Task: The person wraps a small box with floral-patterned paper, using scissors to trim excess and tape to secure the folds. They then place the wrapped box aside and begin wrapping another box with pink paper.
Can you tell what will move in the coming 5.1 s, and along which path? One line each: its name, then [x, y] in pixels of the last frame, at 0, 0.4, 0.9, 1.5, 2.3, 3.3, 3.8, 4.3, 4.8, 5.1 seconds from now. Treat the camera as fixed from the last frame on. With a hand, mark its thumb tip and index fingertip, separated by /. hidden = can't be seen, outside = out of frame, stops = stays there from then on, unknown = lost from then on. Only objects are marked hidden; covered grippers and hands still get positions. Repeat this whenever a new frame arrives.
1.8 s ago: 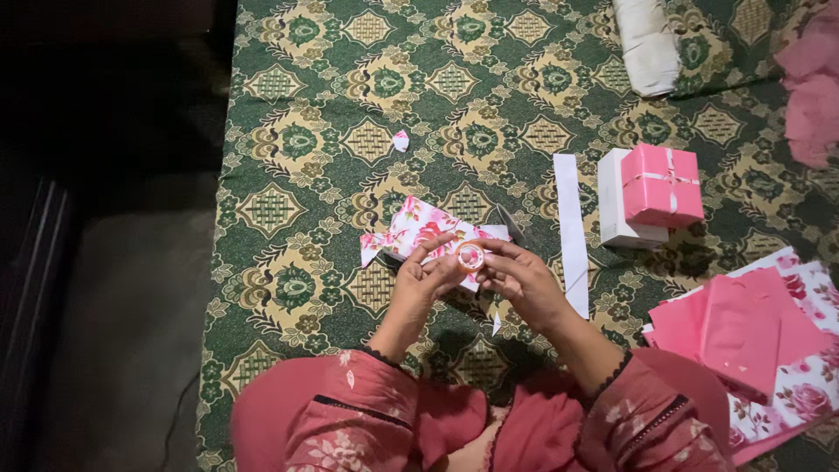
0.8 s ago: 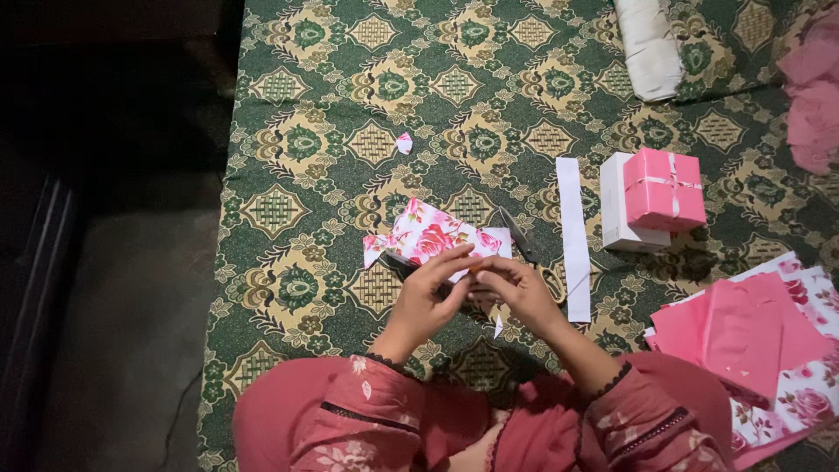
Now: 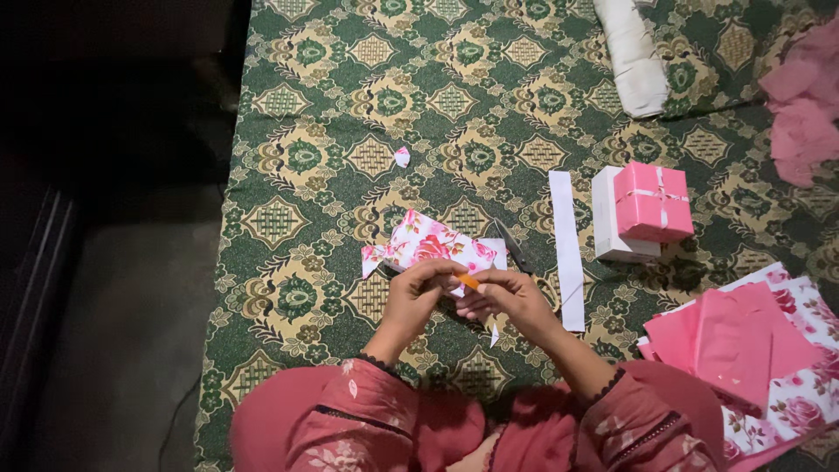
orange tape roll: [467, 282] [467, 280] [469, 284] [474, 283] [472, 284] [462, 279] [463, 285] [465, 320] [470, 329] [468, 329]
left hand: [447, 282]/[459, 270] [452, 281]/[459, 269] [448, 284]/[462, 272] [453, 278]/[467, 269] [451, 279]/[466, 269] [444, 277]/[462, 260] [458, 285]/[455, 275] [462, 317]/[464, 277] [466, 328]/[487, 295] [464, 330]/[490, 295]
right hand: [486, 285]/[466, 283] [486, 283]/[468, 285] [488, 288]/[468, 287] [489, 290]/[470, 286] [490, 290]/[470, 289] [483, 293]/[475, 279] [492, 286]/[487, 273] stops

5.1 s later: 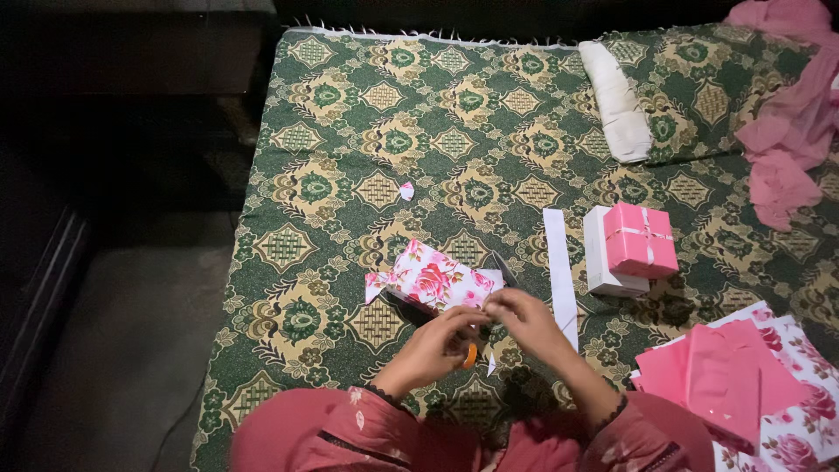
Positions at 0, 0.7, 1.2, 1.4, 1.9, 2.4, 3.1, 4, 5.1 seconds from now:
orange tape roll: [468, 355] [451, 342] [436, 337] [437, 340] [439, 348] [438, 350] [440, 354] [460, 373] [396, 295]
gold-handled scissors: [506, 273] [514, 307] [504, 351] [510, 354] [508, 367] [510, 374] [532, 302] [523, 321] [523, 321]
left hand: [464, 357]/[489, 323] [442, 346]/[471, 307] [430, 335]/[447, 293] [436, 339]/[455, 297] [438, 346]/[460, 306] [434, 347]/[460, 306] [435, 352]/[460, 307] [458, 374]/[477, 364] [414, 302]/[423, 278]
right hand: [491, 307]/[487, 305] [513, 307]/[521, 302] [524, 383]/[519, 345] [521, 386]/[515, 349] [523, 389]/[513, 352] [522, 389]/[515, 357] [533, 328]/[545, 305] [495, 330]/[485, 314] [491, 327]/[529, 264]

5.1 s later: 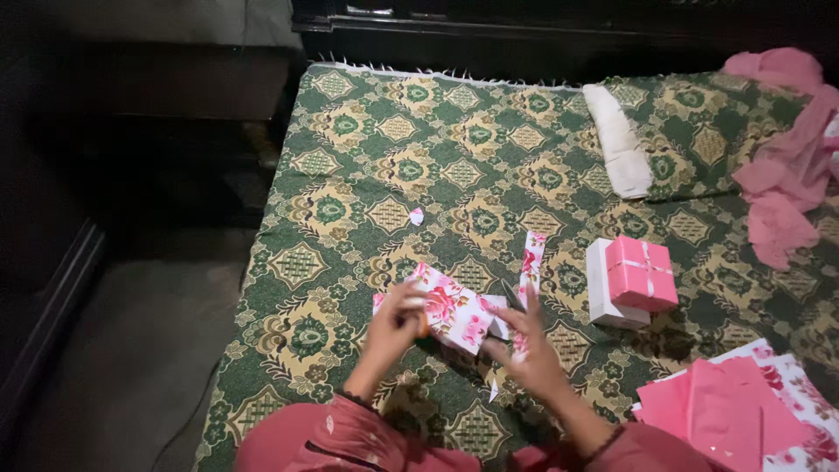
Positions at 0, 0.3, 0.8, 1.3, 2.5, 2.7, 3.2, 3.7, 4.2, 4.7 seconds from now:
orange tape roll: [398, 311] [385, 296] [406, 305] [435, 358] [448, 385] stops
box wrapped in floral paper: [448, 311] [431, 305] [449, 287] [439, 287] [456, 329] stops
left hand: [415, 318]/[425, 296] [384, 293]/[372, 270] [409, 303]/[403, 270] [423, 359]/[446, 296] [438, 378]/[465, 323] [436, 380]/[476, 329] [442, 377]/[473, 328] stops
right hand: [488, 346]/[525, 286] [432, 352]/[467, 279] [439, 338]/[508, 279] [446, 340]/[501, 273] [498, 343]/[492, 301] [512, 329]/[502, 315] [500, 335]/[493, 327] [495, 327]/[488, 320] [490, 325]/[485, 317] [488, 327]/[484, 317]

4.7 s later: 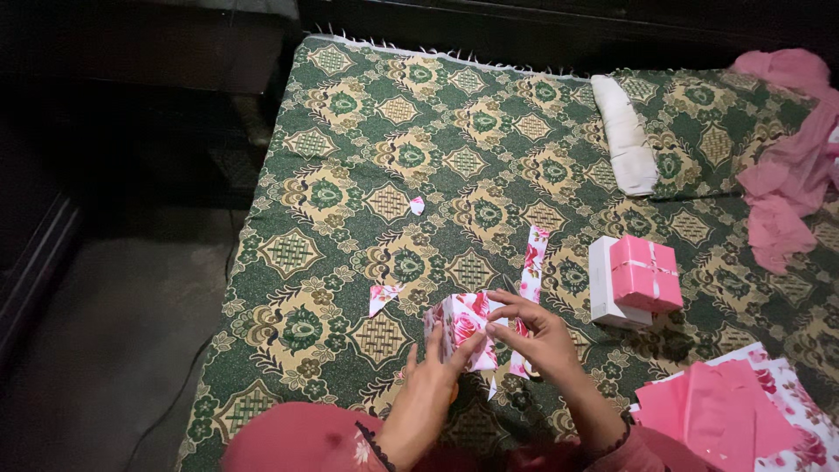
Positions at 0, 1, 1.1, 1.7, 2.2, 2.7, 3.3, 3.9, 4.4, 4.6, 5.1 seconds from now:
orange tape roll: [455, 392] hidden hidden [449, 392] [456, 395] [407, 332] [432, 353] [402, 318] [381, 313] [387, 314] [394, 304]
box wrapped in floral paper: [464, 330] [461, 328] [460, 329] [463, 336] [476, 331] [504, 290] [483, 295] [453, 304] stops
triangular floral paper scrap: [381, 296] [381, 296] [381, 296] [381, 296] [381, 296] [381, 296] [381, 296] [381, 296] [381, 296] [385, 297] [399, 276]
white-backed paper offcut: [495, 315] [495, 315] [495, 315] [495, 315] [495, 315] [495, 315] [495, 315] [495, 315] [500, 308] [503, 305] [508, 299]
left hand: [445, 380]/[480, 332] [439, 375]/[474, 329] [440, 376]/[476, 330] [443, 381]/[476, 332] [453, 384]/[465, 321] [419, 324]/[393, 283] [425, 349]/[420, 297] [392, 315]/[398, 283] [382, 314]/[370, 283] [389, 307]/[387, 290] [385, 303]/[385, 294]
right hand: [494, 330]/[490, 319] [483, 322]/[488, 294] [479, 323]/[483, 293] [490, 336]/[498, 289] [474, 348]/[522, 293] [565, 297]/[554, 281] [532, 303]/[518, 290] [523, 291]/[511, 284] [499, 316]/[497, 285] [495, 318]/[492, 296] [516, 296]/[521, 289]

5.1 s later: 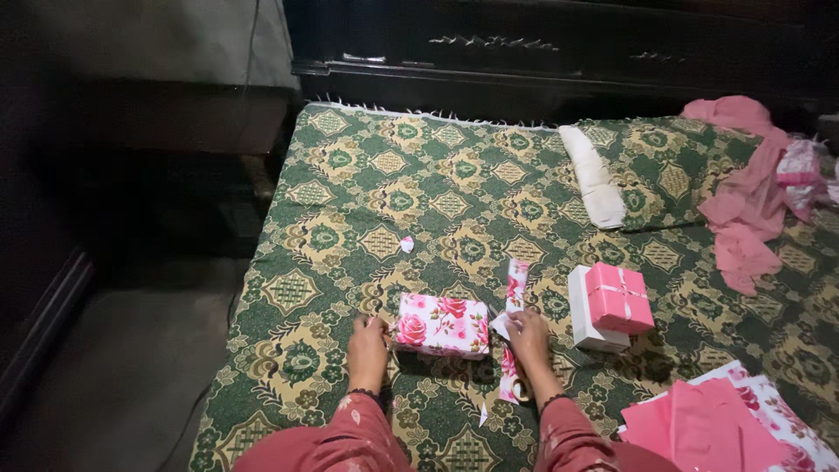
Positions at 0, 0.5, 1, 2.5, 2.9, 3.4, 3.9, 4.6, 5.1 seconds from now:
orange tape roll: [393, 333] [399, 322] [414, 329] [369, 301] [368, 302] [364, 307] [364, 317] [369, 307] [350, 319]
long strip of floral paper: [514, 307] [533, 275] [396, 332] [422, 267] [417, 244] [450, 385] [478, 432] [450, 265] [633, 317]
triangular floral paper scrap: [396, 306] [409, 283] [410, 305] hidden hidden hidden hidden hidden hidden
white-backed paper offcut: [501, 325] [518, 292] [453, 285] hidden hidden hidden hidden hidden hidden
small rounded floral paper scrap: [406, 244] [406, 244] [406, 244] [461, 258] hidden hidden hidden hidden hidden
left hand: [385, 334]/[384, 325] [407, 320]/[406, 296] [424, 326]/[426, 305] [375, 291]/[366, 276] [375, 294]/[368, 280] [372, 298]/[365, 282] [372, 308]/[365, 295] [373, 300]/[365, 283] [353, 315]/[347, 295]
right hand: [509, 322]/[513, 315] [529, 291]/[544, 273] [444, 316]/[430, 302] [450, 282]/[450, 268] [448, 281]/[448, 267] [499, 389]/[491, 381] [491, 422]/[487, 404] [481, 304]/[474, 290] [642, 341]/[635, 317]

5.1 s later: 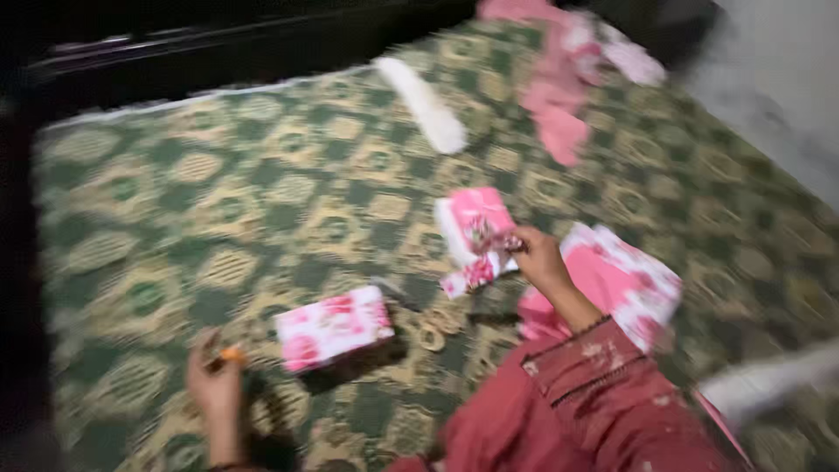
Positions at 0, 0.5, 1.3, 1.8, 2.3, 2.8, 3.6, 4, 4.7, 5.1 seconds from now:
orange tape roll: [231, 357] [251, 368] [258, 369] [276, 361] [294, 353] [313, 345] [367, 341] [366, 351] [382, 365] [382, 365]
long strip of floral paper: [481, 260] [620, 280] [598, 289] hidden hidden hidden hidden hidden hidden hidden
folded pink paper sheet: [586, 282] [586, 282] [570, 311] [554, 308] [564, 307] [572, 297] [572, 297] [572, 297] [572, 297] [558, 296]
left hand: [233, 351]/[215, 334] [255, 353]/[239, 338] [258, 357]/[246, 336] unknown
right hand: [510, 250]/[498, 233] [638, 293]/[634, 274] [553, 312]/[593, 295] [565, 306]/[584, 294] [576, 308]/[601, 295] [495, 256]/[503, 231] [373, 359]/[375, 346] [372, 365]/[376, 354] [446, 308]/[449, 292] [518, 325]/[567, 287]

